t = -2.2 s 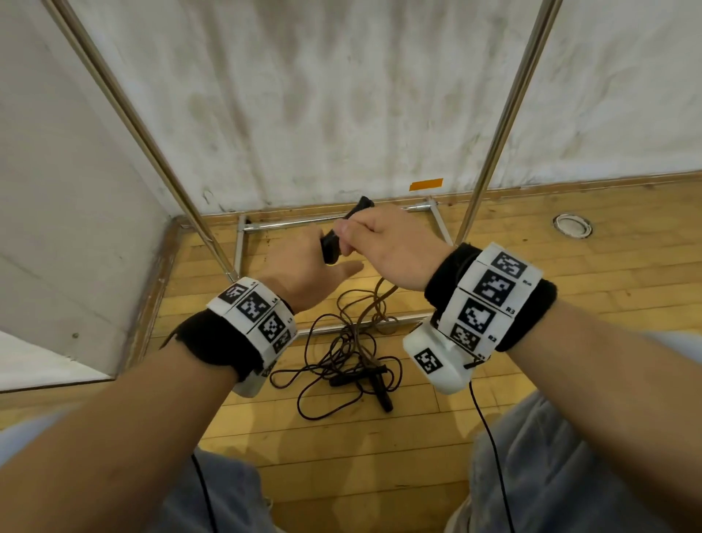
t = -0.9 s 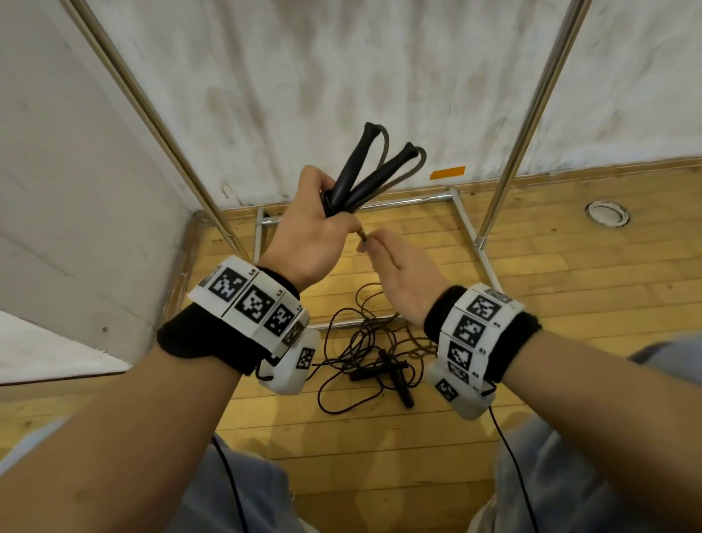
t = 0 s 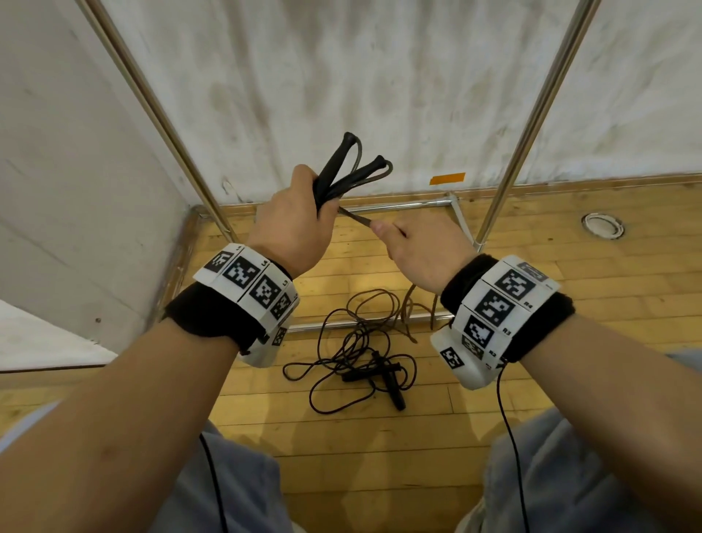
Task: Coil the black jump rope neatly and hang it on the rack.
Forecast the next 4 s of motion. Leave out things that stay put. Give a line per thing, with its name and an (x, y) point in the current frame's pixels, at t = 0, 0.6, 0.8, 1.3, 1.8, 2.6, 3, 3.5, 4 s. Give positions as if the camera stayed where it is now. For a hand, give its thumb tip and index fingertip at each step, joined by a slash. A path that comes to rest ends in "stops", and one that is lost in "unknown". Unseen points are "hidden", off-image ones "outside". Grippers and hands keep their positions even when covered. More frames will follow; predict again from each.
jump rope with black handles and dark brown cord: (330, 190) (317, 189) (326, 197) (375, 253) (392, 238) (334, 159) (320, 148) (315, 188) (376, 239)
left hand: (335, 192)/(318, 185) (321, 190)/(307, 198) (330, 197)/(315, 204) (367, 261)/(360, 248) (400, 257)/(386, 248) (336, 167)/(324, 167) (326, 153)/(307, 145) (320, 194)/(305, 187) (391, 260)/(363, 241)
right hand: (373, 214)/(398, 256) (343, 208)/(380, 245) (364, 177)/(399, 221) (376, 183)/(396, 217) (406, 182)/(444, 209) (348, 229)/(357, 254) (364, 213)/(357, 237) (354, 202)/(389, 239) (396, 180)/(400, 215)

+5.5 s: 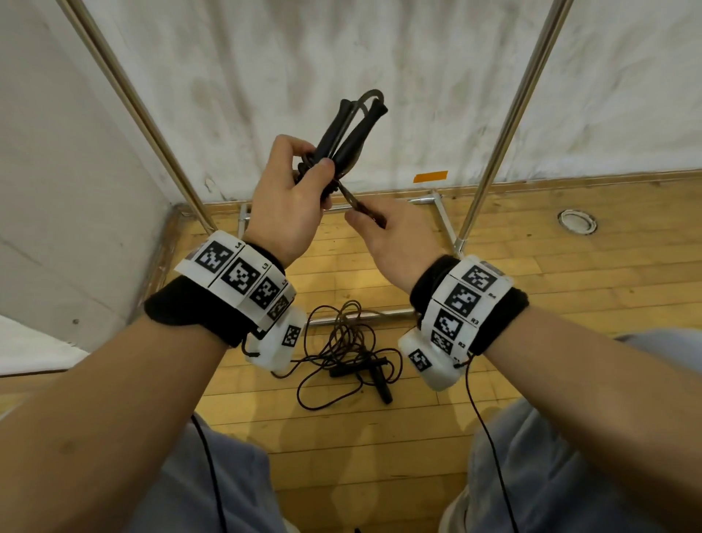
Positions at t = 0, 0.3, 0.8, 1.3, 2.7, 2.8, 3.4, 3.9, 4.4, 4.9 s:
jump rope with black handles and dark brown cord: (332, 156) (387, 178) (305, 156) (312, 187) (367, 216) (361, 202) (366, 176) (314, 142) (317, 189) (364, 232)
left hand: (325, 158)/(318, 154) (377, 176)/(368, 175) (312, 156)/(298, 136) (322, 190)/(301, 170) (382, 231)/(363, 217) (374, 214)/(354, 207) (369, 178)/(365, 183) (326, 145)/(315, 138) (336, 195)/(313, 180) (368, 248)/(358, 230)
right hand: (348, 207)/(354, 227) (366, 207)/(360, 223) (346, 189)/(359, 224) (349, 221)/(358, 246) (373, 201)/(385, 225) (369, 214)/(375, 226) (390, 192)/(381, 192) (366, 176)/(360, 213) (359, 193)/(389, 228) (378, 181)/(384, 216)

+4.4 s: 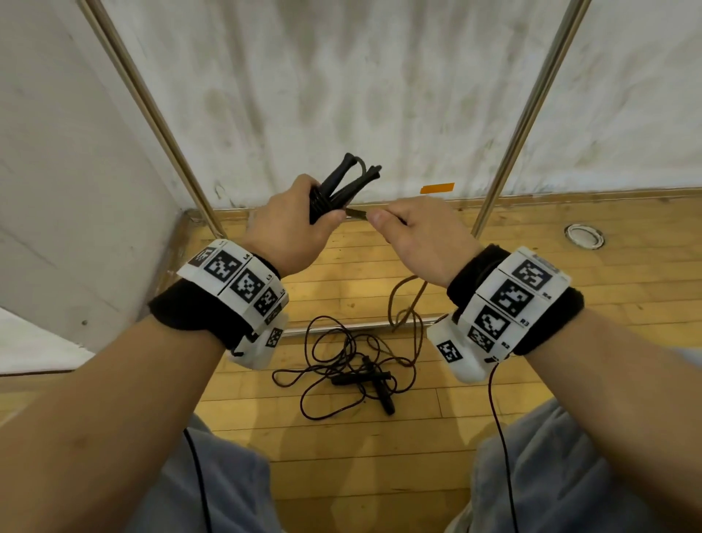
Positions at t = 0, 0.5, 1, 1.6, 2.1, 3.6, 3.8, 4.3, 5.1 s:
jump rope with black handles and dark brown cord: (327, 200) (371, 243) (391, 261) (355, 195) (362, 188) (388, 257) (384, 242) (347, 195) (337, 218)
left hand: (345, 207)/(323, 191) (375, 259)/(365, 241) (399, 268)/(385, 266) (378, 205)/(352, 188) (381, 193)/(375, 185) (407, 274)/(389, 259) (408, 256)/(392, 244) (375, 200)/(355, 184) (352, 234)/(338, 206)
right hand: (367, 205)/(396, 240) (387, 194)/(392, 227) (395, 190)/(416, 216) (364, 211)/(371, 253) (378, 211)/(372, 235) (389, 194)/(405, 225) (391, 184)/(414, 224) (373, 209)/(368, 221) (363, 239)/(378, 270)

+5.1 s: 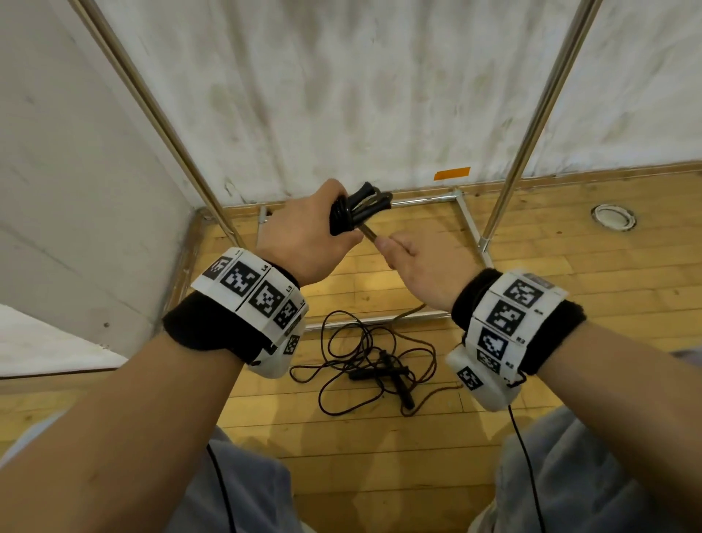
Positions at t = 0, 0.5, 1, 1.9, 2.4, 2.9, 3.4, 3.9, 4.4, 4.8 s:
jump rope with black handles and dark brown cord: (347, 213) (372, 253) (403, 242) (335, 180) (347, 221) (391, 232) (383, 219) (371, 206) (341, 211) (370, 245)
left hand: (363, 229)/(347, 200) (375, 268)/(371, 244) (427, 255)/(416, 243) (361, 188)/(340, 170) (362, 231)/(347, 219) (418, 247)/(391, 238) (413, 238)/(408, 205) (398, 220)/(382, 201) (355, 219)/(335, 203) (380, 261)/(374, 242)
right hand: (375, 235)/(392, 268) (376, 225)/(386, 247) (408, 183)/(410, 211) (374, 212)/(373, 225) (367, 243)/(377, 257) (391, 181)/(410, 216) (401, 167)/(403, 204) (387, 225)/(374, 228) (372, 238)/(377, 261) (381, 226)/(388, 241)

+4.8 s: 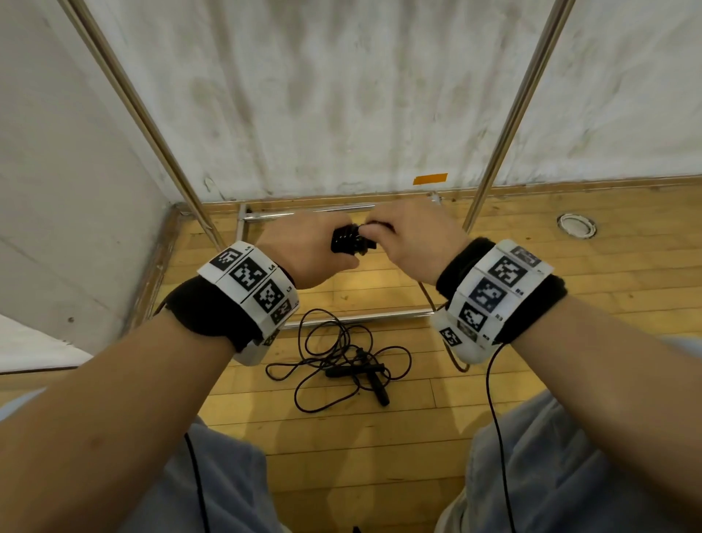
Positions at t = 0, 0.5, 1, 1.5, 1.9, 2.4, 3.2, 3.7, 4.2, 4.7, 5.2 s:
jump rope with black handles and dark brown cord: (348, 240) (361, 220) (338, 179) (322, 200) (320, 216) (363, 243) (334, 180) (345, 195) (340, 203) (342, 207) (324, 186)
left hand: (357, 255)/(352, 237) (391, 233)/(381, 225) (370, 176)/(342, 193) (344, 204)/(311, 203) (330, 224)/(320, 207) (390, 262)/(367, 252) (362, 179)/(326, 193) (365, 200)/(326, 195) (349, 208)/(332, 195) (366, 219)/(335, 204) (343, 196)/(336, 188)
right hand: (358, 220)/(365, 236) (367, 180)/(369, 192) (353, 209)/(342, 227) (346, 234)/(353, 255) (357, 229)/(368, 248) (372, 190)/(367, 206) (346, 222)/(333, 231) (364, 218)/(352, 236) (362, 217)/(356, 235) (377, 210)/(369, 233) (361, 211)/(366, 233)

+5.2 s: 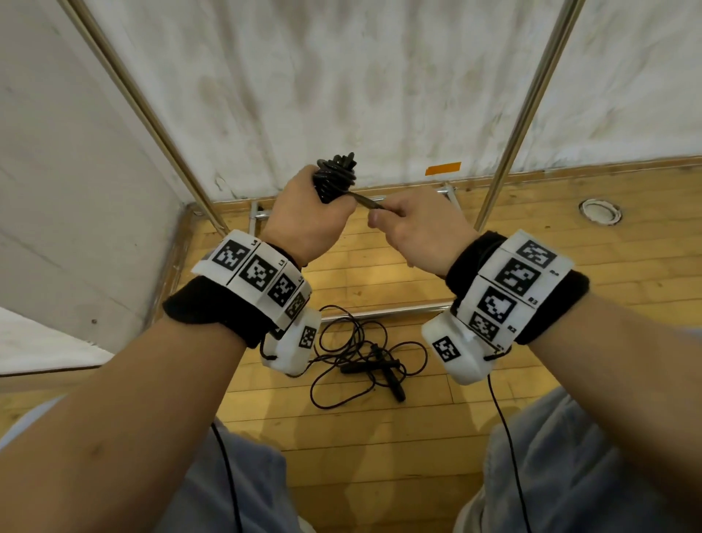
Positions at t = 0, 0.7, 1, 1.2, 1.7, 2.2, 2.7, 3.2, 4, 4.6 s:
jump rope with black handles and dark brown cord: (332, 184) (361, 191) (348, 187) (355, 184) (368, 176) (375, 187) (356, 183) (360, 181) (358, 180) (354, 177)
left hand: (352, 193)/(345, 185) (389, 209)/(369, 184) (380, 207)/(373, 186) (379, 194)/(367, 178) (389, 179)/(373, 170) (389, 187)/(381, 160) (388, 192)/(359, 172) (388, 178)/(366, 167) (371, 175)/(361, 164) (368, 171)/(363, 169)
right hand: (370, 208)/(377, 231) (389, 187)/(393, 210) (387, 196)/(379, 207) (388, 197)/(383, 215) (395, 191)/(413, 220) (401, 199)/(391, 209) (378, 197)/(382, 200) (397, 186)/(377, 202) (393, 186)/(373, 197) (382, 189)/(373, 202)

